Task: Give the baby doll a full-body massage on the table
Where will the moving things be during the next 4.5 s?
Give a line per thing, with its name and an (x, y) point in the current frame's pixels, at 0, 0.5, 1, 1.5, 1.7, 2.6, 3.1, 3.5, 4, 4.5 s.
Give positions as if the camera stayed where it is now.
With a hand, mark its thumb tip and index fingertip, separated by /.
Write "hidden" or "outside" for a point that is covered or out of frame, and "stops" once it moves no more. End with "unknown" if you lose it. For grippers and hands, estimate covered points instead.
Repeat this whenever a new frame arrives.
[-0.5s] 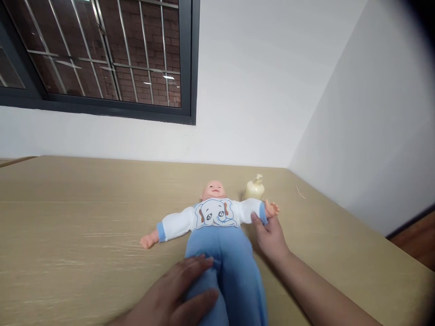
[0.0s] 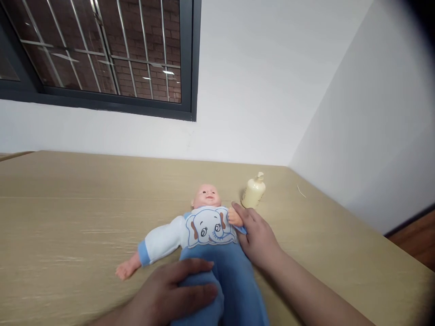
right hand: (243, 230)/(233, 205) (240, 236)/(223, 213) (251, 215)/(247, 205) (251, 216)/(245, 208) (250, 212)/(245, 205) (236, 227)/(219, 215) (246, 210)/(245, 202) (248, 212)/(245, 205) (249, 211)/(249, 203) (236, 225)/(230, 208)

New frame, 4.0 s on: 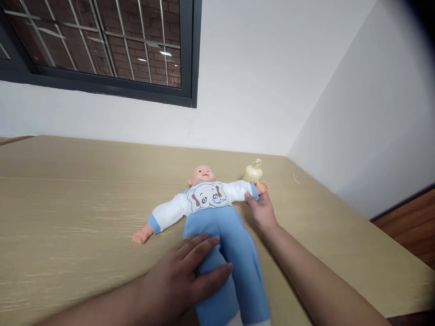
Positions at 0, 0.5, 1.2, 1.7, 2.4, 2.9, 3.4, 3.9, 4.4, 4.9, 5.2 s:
baby doll in blue and white outfit: (211, 217) (210, 227) (211, 228) (211, 225) (211, 224) (210, 222) (210, 224) (210, 225) (208, 222) stops
left hand: (213, 274)/(229, 265) (207, 281)/(224, 268) (212, 279)/(224, 265) (222, 292)/(236, 288) (204, 265)/(222, 249) (209, 248)/(224, 236) (212, 282)/(234, 273) (217, 281)/(237, 282) (204, 262)/(221, 245) (207, 249)/(220, 234) (203, 264)/(218, 239)
right hand: (246, 193)/(246, 186) (233, 204)/(228, 190) (232, 205)/(225, 190) (246, 197)/(243, 190) (236, 200)/(232, 185) (237, 206)/(218, 194) (243, 192)/(243, 183) (244, 197)/(242, 196) (234, 200)/(232, 185) (236, 207)/(217, 194) (233, 204)/(227, 188)

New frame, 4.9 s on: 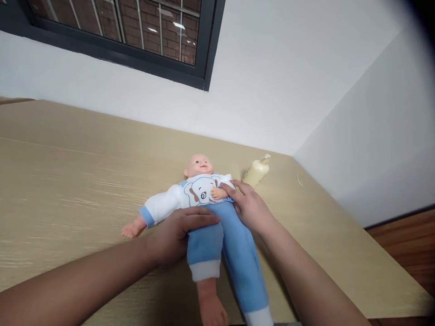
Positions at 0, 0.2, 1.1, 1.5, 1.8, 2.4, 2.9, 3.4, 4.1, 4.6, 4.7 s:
left hand: (208, 236)/(223, 223) (203, 249)/(221, 228) (205, 266)/(226, 263) (202, 251)/(223, 240) (207, 240)/(221, 224) (200, 263)/(226, 248) (207, 265)/(229, 264) (200, 261)/(217, 244) (213, 266)/(225, 265) (205, 270)/(226, 247) (203, 271)/(227, 250)
right hand: (238, 199)/(221, 184) (236, 196)/(232, 179) unknown

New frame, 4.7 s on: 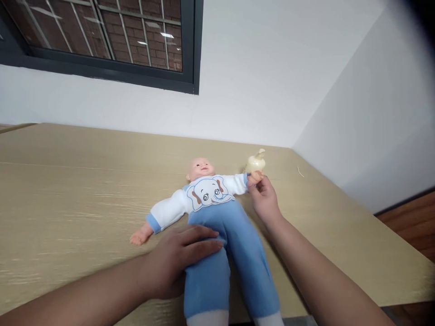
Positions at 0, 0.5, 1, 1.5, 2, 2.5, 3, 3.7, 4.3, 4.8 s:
baby doll in blue and white outfit: (213, 212) (211, 209) (203, 203) (201, 203) (198, 203) (203, 204) (197, 210) stops
left hand: (203, 271)/(224, 248) (196, 273)/(224, 262) (177, 255)/(208, 252) (183, 207)/(175, 218) (181, 204)/(177, 208) (182, 203)/(174, 195) (169, 180)/(167, 176) (169, 185)/(167, 186) (178, 197)/(173, 187) (170, 191)/(167, 191)
right hand: (249, 181)/(249, 175) (250, 182)/(246, 185) (238, 201)/(244, 207) (242, 238)/(210, 211) (218, 265)/(188, 238) (211, 281)/(201, 269) (216, 307)/(202, 281) (223, 243)/(213, 213) (218, 243)/(205, 228) (191, 299)/(196, 294)

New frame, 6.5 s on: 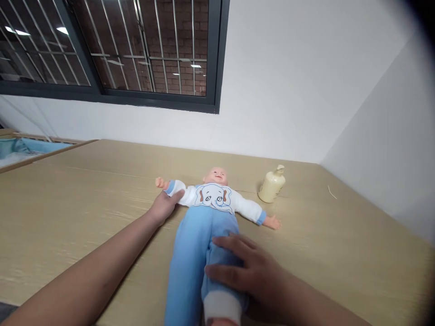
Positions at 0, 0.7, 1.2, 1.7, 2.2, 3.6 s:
left hand: (184, 190)/(182, 190) (184, 190)/(183, 191) (194, 206)/(189, 199) (184, 198)/(181, 197) (184, 193)/(181, 197) (184, 191)/(183, 189)
right hand: (226, 295)/(209, 272) (223, 281)/(210, 262) (224, 247)/(218, 227) (226, 275)/(214, 255) (204, 313)/(194, 308) (230, 244)/(224, 226)

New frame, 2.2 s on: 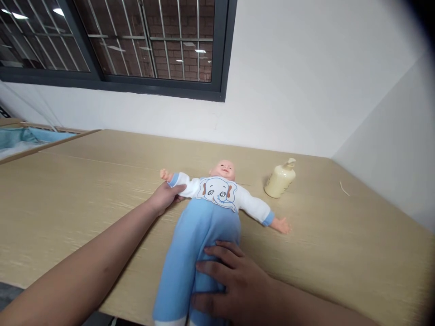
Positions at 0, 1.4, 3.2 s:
left hand: (187, 185)/(183, 189) (187, 183)/(186, 181) (199, 197)/(195, 193)
right hand: (207, 307)/(196, 303) (234, 240)/(229, 222) (229, 240)/(223, 220)

